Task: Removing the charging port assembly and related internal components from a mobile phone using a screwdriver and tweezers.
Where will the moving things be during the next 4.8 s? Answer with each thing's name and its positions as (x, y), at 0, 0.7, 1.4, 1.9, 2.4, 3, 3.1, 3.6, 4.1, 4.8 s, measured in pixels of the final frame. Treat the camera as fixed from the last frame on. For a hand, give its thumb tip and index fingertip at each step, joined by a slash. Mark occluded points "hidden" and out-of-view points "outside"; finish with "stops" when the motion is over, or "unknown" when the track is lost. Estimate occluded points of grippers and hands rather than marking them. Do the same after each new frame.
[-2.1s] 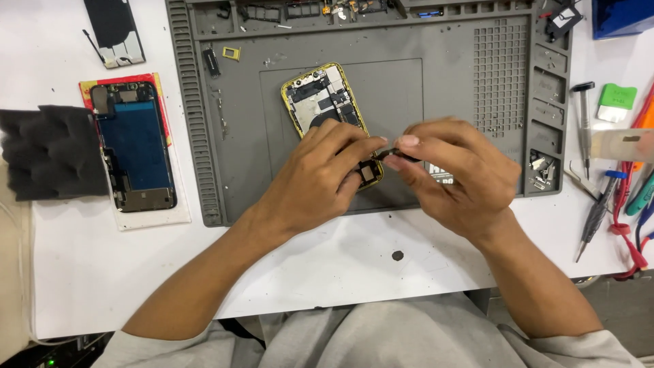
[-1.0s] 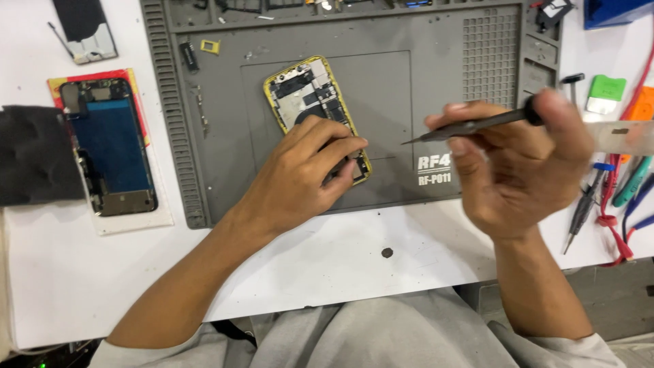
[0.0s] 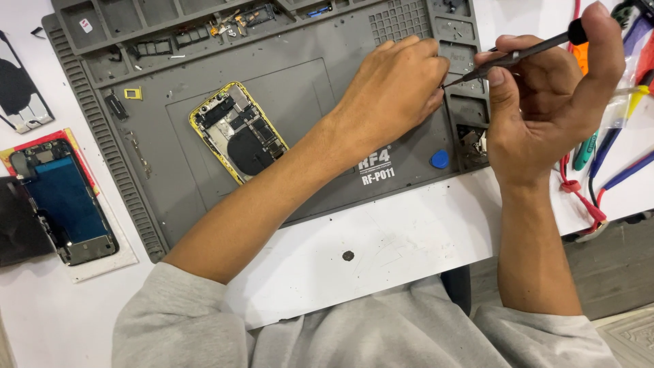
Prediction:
silver screwdriver with black cap: (516, 57) (555, 69) (285, 138) (274, 142) (261, 150) (330, 120) (340, 129) (359, 126) (359, 126) hidden
curved metal tweezers: (499, 153) (499, 153) (499, 153) (499, 153) (499, 153) (499, 153) (499, 153) (520, 130) (325, 162) (295, 163)
left hand: (433, 84)/(425, 90) (398, 88)/(398, 91) (284, 175)/(284, 164) (284, 175)/(283, 164) (286, 175)/(282, 164) (290, 173)/(286, 168) (290, 175)/(286, 168) (287, 176)/(283, 167) (294, 186)/(276, 168) (305, 198)/(276, 162)
right hand: (498, 61)/(590, 19) (537, 80)/(569, 68) (326, 112)/(334, 100) (318, 115)/(328, 101) (303, 124)/(316, 113) (334, 123)/(350, 97) (339, 128)/(358, 96) (529, 128)/(533, 125) (332, 167)/(320, 151) (328, 137)/(304, 152)

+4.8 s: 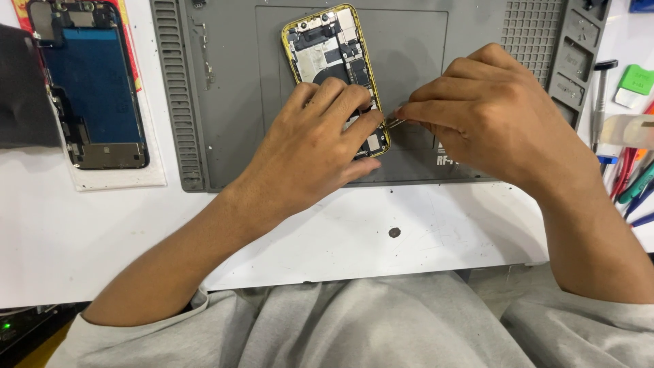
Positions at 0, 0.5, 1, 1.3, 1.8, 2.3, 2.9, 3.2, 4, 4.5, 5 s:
curved metal tweezers: (403, 121) (406, 122) (406, 123) (407, 124) (407, 124) (407, 124) (407, 124) (407, 124) (408, 124) (409, 123) (613, 76)
right hand: (433, 103)/(402, 113) (433, 105)/(406, 113) (426, 105)/(406, 113) (421, 109)/(402, 115) (421, 108)/(405, 114) (423, 108)/(405, 115) (423, 108)/(404, 115) (420, 109)/(401, 111) (419, 106)/(404, 115) (420, 105)/(404, 114) (592, 79)/(591, 72)

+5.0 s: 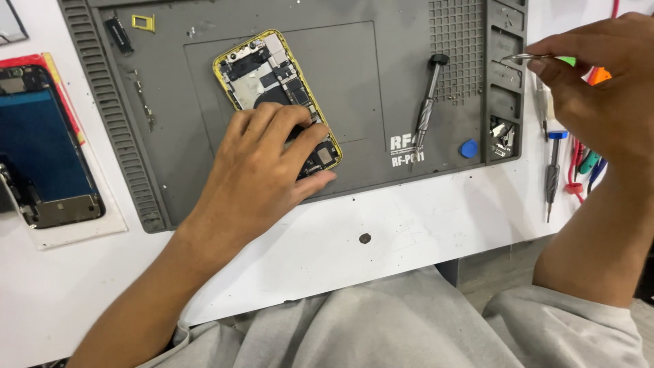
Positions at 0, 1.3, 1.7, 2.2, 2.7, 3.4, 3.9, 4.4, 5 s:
curved metal tweezers: (533, 58) (537, 102) (531, 108) (511, 146) stops
left hand: (331, 174)/(319, 132) (331, 174)/(320, 129) (326, 177)/(318, 133) (318, 160)/(306, 151) (312, 156)/(309, 155) (306, 155)/(300, 158) stops
right hand: (525, 60)/(521, 55) (516, 104)/(547, 92) (523, 111)/(528, 115) (411, 105)/(431, 108) (339, 158)/(343, 154) (347, 154)/(347, 154) (339, 165)/(340, 142) stops

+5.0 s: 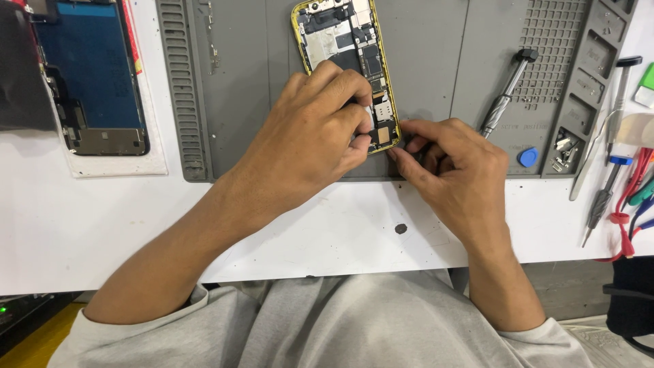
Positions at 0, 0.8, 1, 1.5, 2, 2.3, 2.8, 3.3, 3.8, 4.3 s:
left hand: (364, 130)/(357, 134) (370, 137)/(363, 129) (369, 138)/(362, 130) (370, 141)/(359, 131) (369, 142)/(361, 130) (371, 142)/(360, 136) (381, 140)/(363, 137) (382, 129)/(365, 142) (381, 127)/(365, 143) (377, 132)/(364, 144)
right hand: (392, 152)/(402, 120) (379, 153)/(400, 114) (379, 153)/(401, 114) (379, 153)/(401, 115) (379, 153)/(400, 114) (378, 154)/(401, 114) (379, 153)/(400, 115) (380, 155)/(401, 116) (380, 156)/(399, 117) (396, 144)/(394, 115)

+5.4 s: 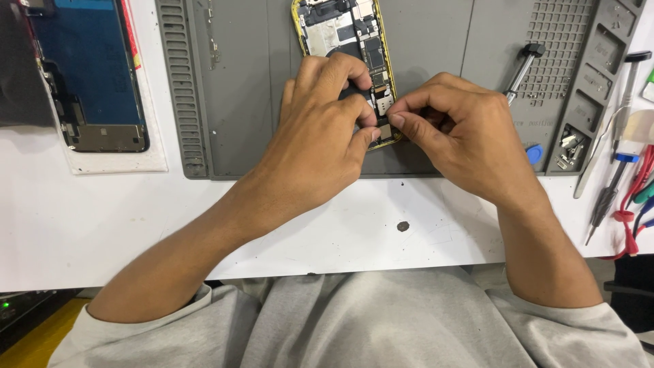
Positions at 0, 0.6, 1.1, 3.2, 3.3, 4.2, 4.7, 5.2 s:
yellow phone chassis: (345, 68) (346, 67) (345, 67) (351, 66) (351, 66) (394, 66) (396, 69) (397, 71)
silver screwdriver with black cap: (513, 89) (513, 89) (513, 89) (545, 88) (554, 84) (540, 88) (493, 90) (491, 92)
black loudspeaker module: (385, 131) (387, 125) (392, 120) hidden outside hidden hidden hidden
left hand: (374, 131)/(367, 138) (380, 120)/(368, 129) (380, 118)/(377, 122) unknown
right hand: (392, 118)/(392, 116) (400, 108)/(400, 111) (404, 111)/(405, 102) (575, 71)/(595, 11) (582, 55)/(603, 4) (515, 85)/(630, 18) (479, 92)/(505, 62) (400, 140)/(402, 131)

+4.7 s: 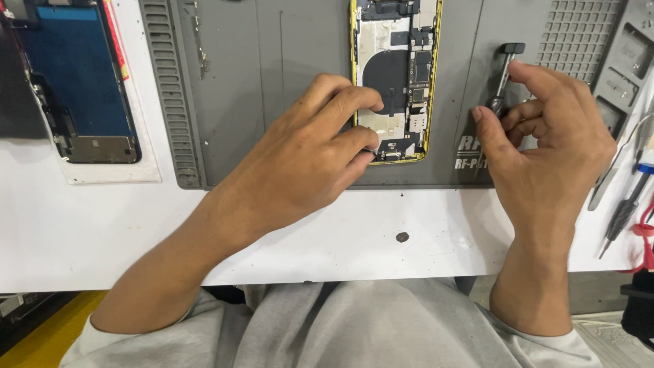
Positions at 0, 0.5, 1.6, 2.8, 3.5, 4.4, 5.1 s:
black charging port flex assembly: (396, 149) (382, 150) (387, 149) (357, 155) (357, 155) (371, 151) (368, 149)
left hand: (373, 144)/(364, 146) (369, 146)/(362, 143) (372, 142)/(365, 144) (349, 163)/(355, 136) (353, 162)/(355, 145) (365, 145)/(351, 158) (370, 145)/(356, 153)
right hand: (484, 101)/(511, 70) (395, 153)/(398, 144) (396, 164)/(404, 151) (377, 166)/(384, 153) (378, 168)/(383, 159) (388, 165)/(389, 148) (388, 156)/(390, 148)

